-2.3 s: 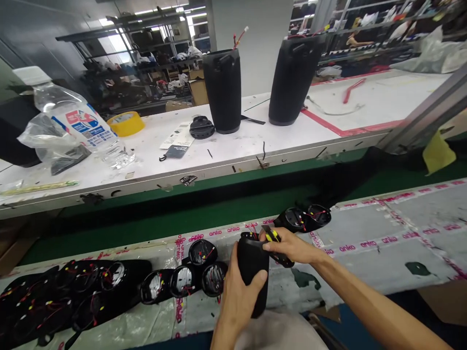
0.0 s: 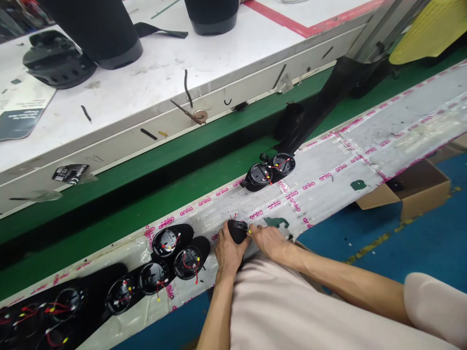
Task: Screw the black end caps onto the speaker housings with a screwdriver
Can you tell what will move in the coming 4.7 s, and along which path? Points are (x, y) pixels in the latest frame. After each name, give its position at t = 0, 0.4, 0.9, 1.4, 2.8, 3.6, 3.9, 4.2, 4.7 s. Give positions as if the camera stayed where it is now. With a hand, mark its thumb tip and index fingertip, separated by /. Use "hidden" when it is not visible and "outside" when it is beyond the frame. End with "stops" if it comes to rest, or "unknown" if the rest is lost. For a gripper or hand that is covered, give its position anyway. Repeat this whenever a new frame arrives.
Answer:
yellow and black utility knife: (250, 231) (249, 231) (255, 220) (252, 229) (259, 234) (257, 235) (257, 223) (260, 232) (261, 234)
black cylindrical speaker housing: (237, 233) (237, 233) (235, 231) (239, 234) (249, 240) (248, 241) (247, 238) (251, 238) (252, 238)
left hand: (246, 236)/(226, 221) (245, 236)/(226, 222) (241, 237)/(224, 222) (242, 238)/(225, 225) (256, 241)/(234, 236) (255, 243)/(234, 234) (255, 240)/(233, 232) (259, 240)/(236, 231) (259, 240)/(236, 231)
right hand: (251, 235)/(251, 231) (248, 234)/(250, 231) (250, 224)/(252, 222) (251, 231)/(252, 229) (260, 237)/(263, 234) (258, 237)/(258, 233) (257, 230)/(256, 226) (261, 235)/(262, 232) (261, 236)/(262, 233)

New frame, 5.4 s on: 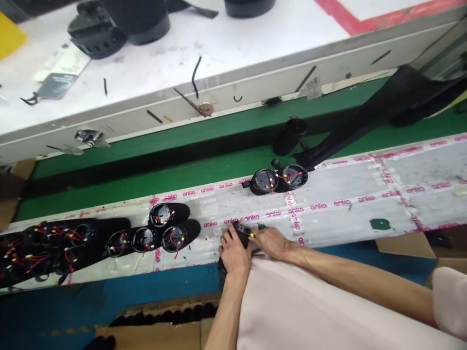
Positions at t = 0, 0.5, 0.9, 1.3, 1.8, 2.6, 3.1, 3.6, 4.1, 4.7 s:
yellow and black utility knife: (252, 235) (249, 225) (244, 234) (246, 233) (244, 232) (249, 229) (260, 220) (258, 186) (265, 219) (263, 226)
black cylindrical speaker housing: (240, 238) (232, 231) (234, 233) (234, 234) (234, 234) (229, 235) (198, 208) (193, 212) stops
black cylindrical speaker housing: (264, 182) (264, 182) (264, 182) (264, 182) (264, 182) (264, 182) (264, 182) (261, 180) (240, 251) (242, 265)
left hand: (245, 239)/(228, 222) (239, 238)/(221, 222) (240, 237)/(222, 223) (241, 237)/(223, 222) (241, 237)/(223, 221) (236, 235)/(216, 221) (204, 209)/(184, 199) (197, 216)/(171, 208) (251, 253)/(238, 216) (243, 249)/(239, 230)
right hand: (248, 236)/(252, 233) (246, 231)/(246, 227) (244, 236)/(246, 233) (245, 235)/(247, 232) (243, 235)/(246, 231) (247, 230)/(248, 230) (256, 218)/(253, 215) (262, 191)/(260, 188) (254, 231)/(253, 226) (248, 233)/(246, 225)

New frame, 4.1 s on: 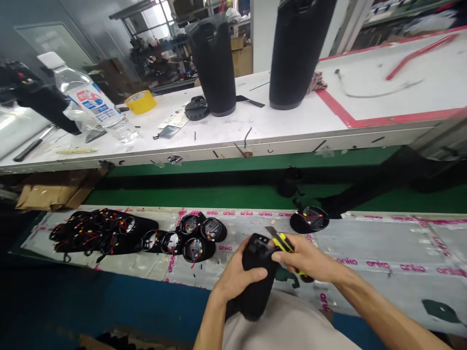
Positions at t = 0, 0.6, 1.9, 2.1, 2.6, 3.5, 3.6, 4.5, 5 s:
yellow and black utility knife: (285, 247) (281, 255) (293, 253) (293, 250) (268, 264) stops
black cylindrical speaker housing: (257, 275) (257, 292) (256, 281) (255, 263) stops
left hand: (268, 275)/(259, 240) (260, 271)/(258, 255) (265, 272)/(244, 244) (262, 272)/(240, 241) (259, 268)/(243, 246) stops
right hand: (273, 254)/(272, 252) (267, 257)/(266, 252) (281, 240)/(280, 243) (282, 243)/(281, 249) (270, 268)/(270, 265) (266, 266)/(267, 264) stops

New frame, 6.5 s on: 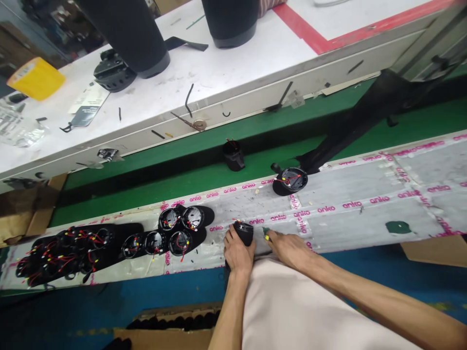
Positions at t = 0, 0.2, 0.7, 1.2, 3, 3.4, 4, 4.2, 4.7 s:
yellow and black utility knife: (266, 236) (258, 237) (257, 236) (257, 237) hidden hidden (258, 229) (251, 228) (200, 164)
black cylindrical speaker housing: (244, 235) (246, 235) (247, 235) (247, 236) (241, 234) (240, 235) (228, 238) (215, 243) (210, 241)
black cylindrical speaker housing: (233, 155) (233, 155) (233, 155) (233, 155) (233, 155) (233, 155) (233, 155) (233, 155) (180, 165)
left hand: (250, 238)/(231, 225) (251, 240)/(233, 225) (253, 241)/(236, 225) (254, 241)/(236, 225) (247, 237)/(232, 224) (249, 238)/(231, 224) (237, 243)/(215, 232) (222, 242)/(202, 240) (218, 246)/(199, 247)
right hand: (268, 242)/(269, 241) (259, 239)/(261, 238) stops

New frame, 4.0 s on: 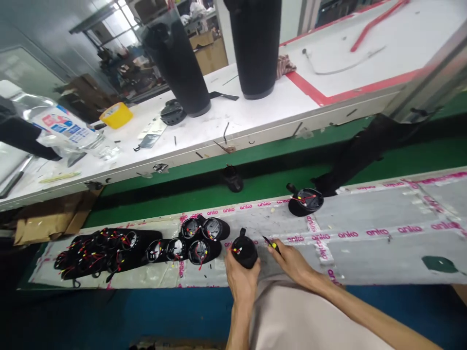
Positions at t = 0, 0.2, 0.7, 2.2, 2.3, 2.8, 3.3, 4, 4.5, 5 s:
yellow and black utility knife: (274, 246) (267, 244) (221, 180) (284, 235) (280, 242) (279, 246) (279, 248) (287, 250) (293, 248) (294, 252)
black cylindrical speaker housing: (244, 252) (231, 256) (228, 254) (224, 251) stops
black cylindrical speaker housing: (233, 178) (233, 178) (230, 178) (261, 250) (264, 245) (265, 247) (266, 246) (264, 251) (271, 259) (272, 263)
left hand: (252, 258)/(232, 245) (238, 255)/(219, 250) (234, 259)/(215, 259) (271, 245)/(252, 228) (273, 245)/(257, 227) (273, 247)/(258, 230) (274, 249)/(259, 230) (272, 246)/(257, 230) (280, 254)/(255, 227) (280, 254)/(253, 230)
right hand: (269, 247)/(269, 248) (262, 244)/(263, 248) (223, 184)/(222, 179) (282, 238)/(282, 237) (281, 244)/(280, 243) (277, 248)/(279, 248) (279, 249)/(281, 248) (281, 251)/(279, 249) (275, 234)/(277, 233) (278, 232)/(277, 235)

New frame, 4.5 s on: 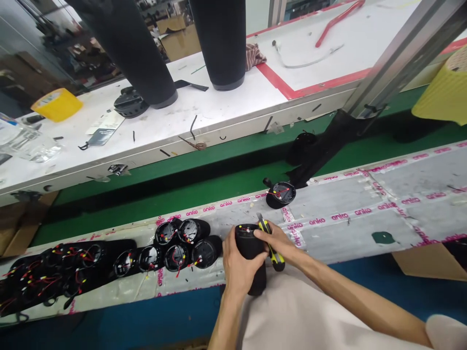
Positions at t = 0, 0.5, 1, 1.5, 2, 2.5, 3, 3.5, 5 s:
yellow and black utility knife: (271, 243) (271, 247) (246, 216) (251, 213) (281, 204) (287, 235) (286, 238) (278, 220) (271, 238)
black cylindrical speaker housing: (251, 256) (252, 260) (235, 227) (214, 228) stops
black cylindrical speaker housing: (281, 194) (281, 194) (281, 194) (281, 194) (276, 197) (252, 262) (258, 266) (255, 252) (257, 243)
left hand: (259, 250)/(235, 226) (258, 251)/(233, 229) (237, 247)/(221, 226) (222, 243)/(214, 229) (239, 257)/(238, 244) (262, 249)/(254, 229) (266, 251)/(255, 231) (264, 242)/(253, 229) (264, 240)/(253, 230)
right hand: (253, 232)/(256, 229) (256, 229)/(256, 232) (231, 239)/(236, 211) (242, 223)/(241, 208) (280, 206)/(276, 202) (269, 241)/(272, 230) (271, 241)/(270, 230) (272, 225)/(271, 222) (272, 241)/(273, 240)

